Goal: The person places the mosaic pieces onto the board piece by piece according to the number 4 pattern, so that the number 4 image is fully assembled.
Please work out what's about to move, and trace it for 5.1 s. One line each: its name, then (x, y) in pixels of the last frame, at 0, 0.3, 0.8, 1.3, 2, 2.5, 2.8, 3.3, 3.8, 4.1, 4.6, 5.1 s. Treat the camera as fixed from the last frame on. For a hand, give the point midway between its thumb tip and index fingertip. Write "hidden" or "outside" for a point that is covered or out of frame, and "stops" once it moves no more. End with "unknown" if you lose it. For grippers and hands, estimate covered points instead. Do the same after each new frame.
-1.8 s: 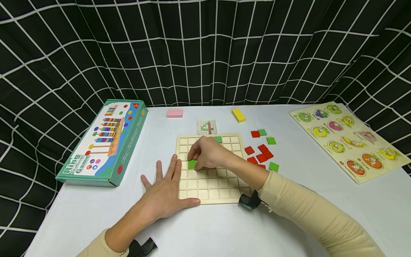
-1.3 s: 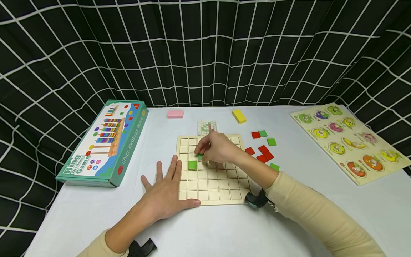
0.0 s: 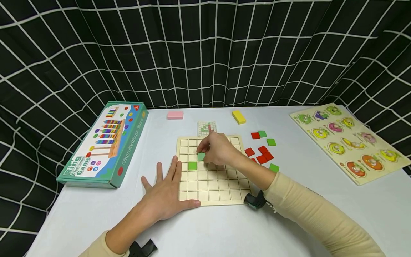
mint green square tile: (201, 156) (205, 156) (224, 150) (244, 144) (249, 143) stops
lime green square tile: (271, 142) (271, 142) (271, 142) (271, 142) (271, 142) (271, 142) (271, 142) (272, 142) (268, 140) (258, 141) (239, 143) (219, 149)
right hand: (207, 158) (211, 157) (228, 151) (248, 143) (254, 143) (264, 138) (270, 139) (273, 141) (270, 140) (260, 140) (241, 144) (223, 149)

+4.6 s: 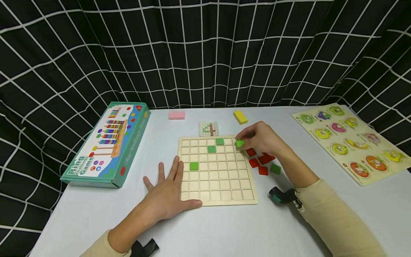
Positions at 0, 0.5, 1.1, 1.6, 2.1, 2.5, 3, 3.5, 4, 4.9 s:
lime green square tile: (240, 143) (221, 149) (207, 155) (204, 157) stops
right hand: (242, 144) (224, 150) (211, 157) (208, 159) (207, 159) (208, 157) (225, 145) (248, 139) (254, 143) (254, 142)

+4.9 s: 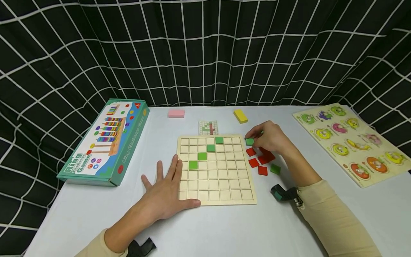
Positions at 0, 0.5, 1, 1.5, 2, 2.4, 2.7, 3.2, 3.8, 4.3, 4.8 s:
mint green square tile: (250, 141) (242, 143) (228, 151) (214, 162) (200, 169) (195, 173) stops
right hand: (254, 142) (246, 143) (233, 152) (219, 163) (206, 173) (201, 175) (200, 177) (198, 177) (203, 168) (221, 149) (236, 136)

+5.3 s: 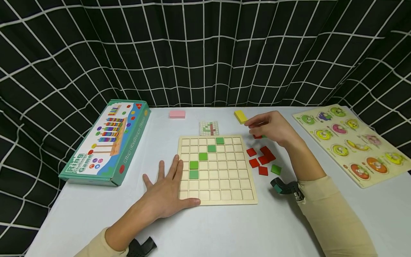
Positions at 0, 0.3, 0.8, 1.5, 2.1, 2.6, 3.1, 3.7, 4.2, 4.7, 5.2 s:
lime green square tile: (276, 169) (276, 169) (276, 169) (276, 169) (276, 169) (275, 169) (275, 169) (275, 169) (269, 166) (250, 164) (227, 164)
right hand: (252, 128) (260, 127) (263, 128) (268, 130) (275, 155) (280, 169) (279, 172) (279, 172) (273, 168) (256, 164) (234, 165)

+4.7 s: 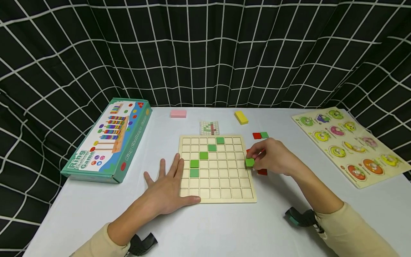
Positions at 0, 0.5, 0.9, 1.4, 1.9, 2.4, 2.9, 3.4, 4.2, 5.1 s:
lime green square tile: (250, 163) (227, 163) (213, 165) (206, 170) (204, 172) stops
right hand: (256, 164) (234, 164) (219, 167) (212, 172) (209, 175) (209, 175) (216, 155) (234, 136) (260, 128) (267, 134)

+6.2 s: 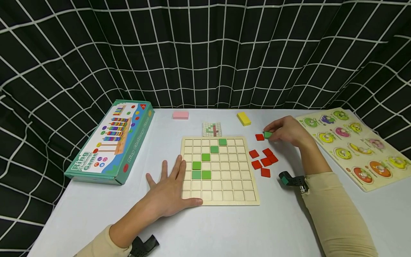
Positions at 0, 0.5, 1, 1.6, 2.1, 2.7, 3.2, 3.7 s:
mint green square tile: (268, 134) (264, 132) (254, 133) (238, 142) (230, 151) (222, 163) (218, 169) (216, 173)
right hand: (270, 134) (268, 132) (257, 135) (242, 144) (234, 153) (227, 165) (224, 171) (222, 175)

